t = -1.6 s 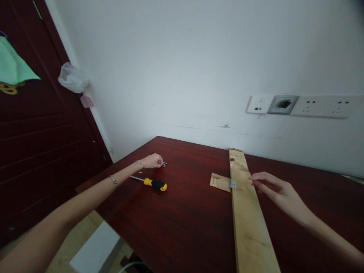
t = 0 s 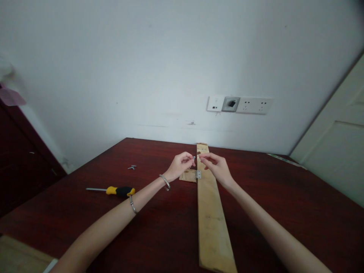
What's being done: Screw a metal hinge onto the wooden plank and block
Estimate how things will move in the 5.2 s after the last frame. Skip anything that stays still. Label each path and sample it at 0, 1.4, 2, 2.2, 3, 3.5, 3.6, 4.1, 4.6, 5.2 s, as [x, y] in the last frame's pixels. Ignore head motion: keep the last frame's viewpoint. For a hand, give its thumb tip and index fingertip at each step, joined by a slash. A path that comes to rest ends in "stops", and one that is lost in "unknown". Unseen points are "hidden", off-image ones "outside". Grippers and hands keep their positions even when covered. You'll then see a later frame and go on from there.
small silver screw: [194, 158] [194, 163] [200, 170] [200, 170] stops
left hand: [196, 161]/[193, 162] [194, 165]/[193, 164] [186, 163]/[187, 160] [186, 164]/[186, 161] [185, 167]/[186, 163] [186, 168]/[187, 164] [188, 167]/[189, 164] [143, 155]/[145, 155] [125, 169]/[126, 171] [128, 170]/[128, 171]
right hand: [201, 158]/[199, 158] [195, 164]/[194, 163] [201, 167]/[201, 168] [201, 168]/[201, 168] [200, 170]/[200, 170] [201, 171]/[200, 168] [202, 170]/[200, 167] [210, 165]/[208, 165] [209, 166]/[207, 167] [209, 166]/[206, 168]

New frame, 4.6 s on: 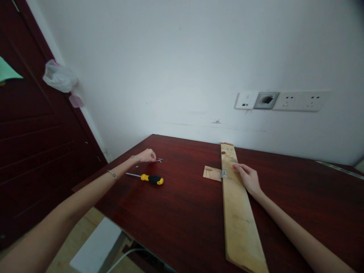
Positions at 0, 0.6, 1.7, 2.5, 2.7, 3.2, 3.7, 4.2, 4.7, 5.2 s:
small silver screw: [158, 160] [158, 160] [163, 154] [215, 151] [217, 156] [221, 160] [228, 172] [225, 174] stops
left hand: [154, 161]/[155, 162] [156, 161]/[156, 162] [160, 157]/[160, 158] [214, 156]/[215, 156] [216, 162]/[216, 161] [220, 164]/[221, 162] [210, 155]/[211, 151] [209, 157]/[211, 154] stops
right hand: [236, 166]/[233, 167] [236, 166]/[233, 168] [235, 167]/[232, 168] [228, 157]/[224, 157] [224, 158]/[222, 157] [222, 160]/[221, 160] [229, 171]/[228, 172] [226, 173]/[225, 173] [226, 175]/[225, 175] [226, 175]/[226, 172]

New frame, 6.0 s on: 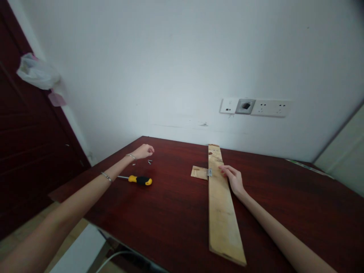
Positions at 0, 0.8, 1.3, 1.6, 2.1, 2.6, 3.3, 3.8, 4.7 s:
small silver screw: [150, 161] [149, 160] [163, 148] [193, 150] [208, 162] [211, 167] [214, 163] [208, 164] [208, 167]
left hand: [151, 154]/[154, 153] [148, 159]/[149, 161] [162, 151]/[162, 151] [191, 153]/[191, 154] [208, 165]/[207, 166] [210, 169]/[211, 169] [203, 182]/[202, 162] stops
right hand: [222, 167]/[220, 169] [222, 168]/[218, 170] [221, 168]/[218, 170] [219, 169]/[218, 171] [216, 164]/[214, 165] [213, 167]/[211, 168] [213, 161]/[213, 162] [209, 162]/[208, 163] [209, 164]/[208, 165]

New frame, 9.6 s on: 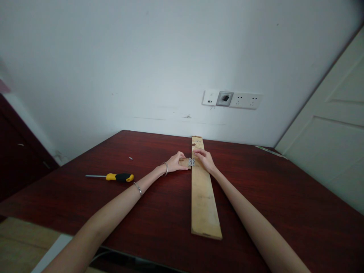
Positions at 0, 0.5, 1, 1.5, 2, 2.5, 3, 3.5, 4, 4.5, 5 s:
small silver screw: [131, 158] [131, 158] [131, 158] [131, 158] [130, 159] [144, 148] [186, 147] [189, 147] [189, 149] [193, 153] [195, 157]
left hand: [188, 170]/[185, 158] [187, 171]/[186, 155] [177, 155]/[178, 153] [129, 157]/[131, 156] [129, 158]/[130, 161] [142, 149]/[143, 149] [185, 149]/[186, 150] [187, 149]/[188, 150] [188, 150]/[189, 151] [188, 167]/[190, 154] [187, 173]/[187, 160]
right hand: [196, 154]/[194, 153] [196, 153]/[193, 153] [196, 153]/[193, 153] [196, 154]/[193, 154] [196, 155]/[193, 155] [195, 155]/[192, 155] [195, 153]/[193, 152] [190, 150]/[188, 149] [189, 150]/[189, 149] [193, 151]/[193, 153] [194, 158]/[193, 159]

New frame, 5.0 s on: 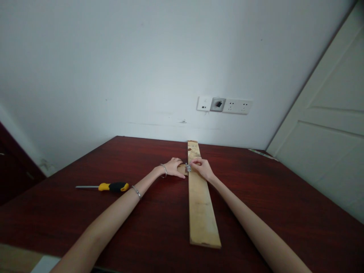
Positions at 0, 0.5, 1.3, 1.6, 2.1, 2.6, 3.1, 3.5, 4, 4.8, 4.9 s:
small silver screw: [191, 162] [187, 166] stops
left hand: [184, 179]/[184, 165] [184, 176]/[183, 165] [184, 176]/[183, 165] [184, 175]/[183, 165] [185, 175]/[184, 165] [184, 176]/[183, 166] [184, 177]/[183, 165] [180, 169]/[180, 157] [129, 171]/[135, 165] [108, 192]/[115, 188] [108, 191]/[115, 188]
right hand: [190, 163]/[190, 164] [187, 165]/[187, 167] [187, 168]/[186, 169] [187, 169]/[186, 170] [187, 170]/[186, 169] [194, 163]/[191, 160] [195, 162]/[191, 160] [195, 161]/[192, 159] [199, 160]/[196, 158] stops

